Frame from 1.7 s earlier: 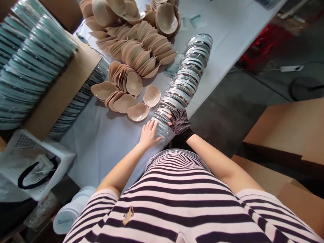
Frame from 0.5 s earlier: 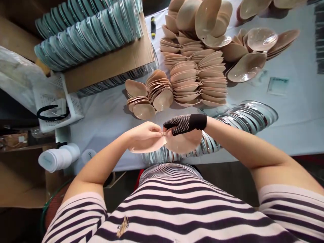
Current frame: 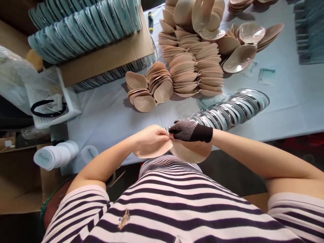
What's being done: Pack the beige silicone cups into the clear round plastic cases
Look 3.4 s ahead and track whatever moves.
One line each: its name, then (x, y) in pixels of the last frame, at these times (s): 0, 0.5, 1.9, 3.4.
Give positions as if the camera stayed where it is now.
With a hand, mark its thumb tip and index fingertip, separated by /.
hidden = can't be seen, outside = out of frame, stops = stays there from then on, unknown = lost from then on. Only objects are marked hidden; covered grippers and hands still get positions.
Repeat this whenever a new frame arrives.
pair of beige silicone cups: (171, 146) (170, 157) (164, 154) (173, 156)
left hand: (168, 138)/(169, 143) (164, 155)/(161, 158) (167, 150)/(169, 152) (169, 149)/(173, 151)

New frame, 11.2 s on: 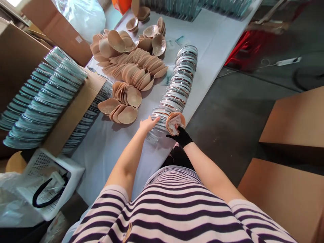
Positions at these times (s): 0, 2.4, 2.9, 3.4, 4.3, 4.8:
pair of beige silicone cups: hidden (176, 116) (172, 121) (166, 140) (161, 148) (166, 155)
empty clear round plastic case: hidden (157, 129) (156, 132) (156, 124) (154, 136) (154, 141)
empty clear round plastic case: (154, 138) (154, 138) (154, 138) (154, 138) (154, 138) (156, 149)
left hand: (158, 118)/(151, 118) (157, 143)/(155, 124) (155, 132)/(158, 126) (151, 122)/(153, 117) (155, 126)/(150, 134) (155, 130)/(149, 137)

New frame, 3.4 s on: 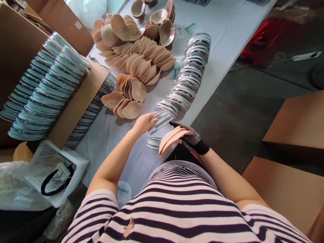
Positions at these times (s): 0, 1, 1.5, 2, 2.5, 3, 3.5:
pair of beige silicone cups: (173, 139) (167, 146) (172, 153) (169, 154) (172, 159) (173, 160) (169, 148)
empty clear round plastic case: (161, 122) (160, 133) (161, 140) (158, 141) (158, 145) (160, 152) (152, 134)
empty clear round plastic case: (154, 143) (154, 143) (162, 146) (158, 146) (159, 149) (161, 156) (151, 142)
left hand: (157, 119)/(159, 114) (162, 124)/(156, 131) (162, 128)/(155, 135) (160, 126)/(152, 132) (162, 129)/(152, 135) (157, 144)/(163, 134) (142, 124)/(152, 119)
right hand: (174, 133)/(171, 128) (169, 138)/(166, 135) (172, 145)/(169, 141) (169, 145)/(166, 141) (171, 150)/(168, 147) (172, 150)/(168, 149) (169, 141)/(165, 134)

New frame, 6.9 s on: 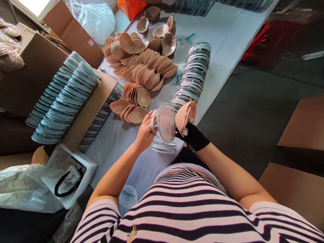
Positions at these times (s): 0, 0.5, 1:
left hand: (158, 127)/(164, 121) (167, 129)/(164, 133) (170, 133)/(166, 134)

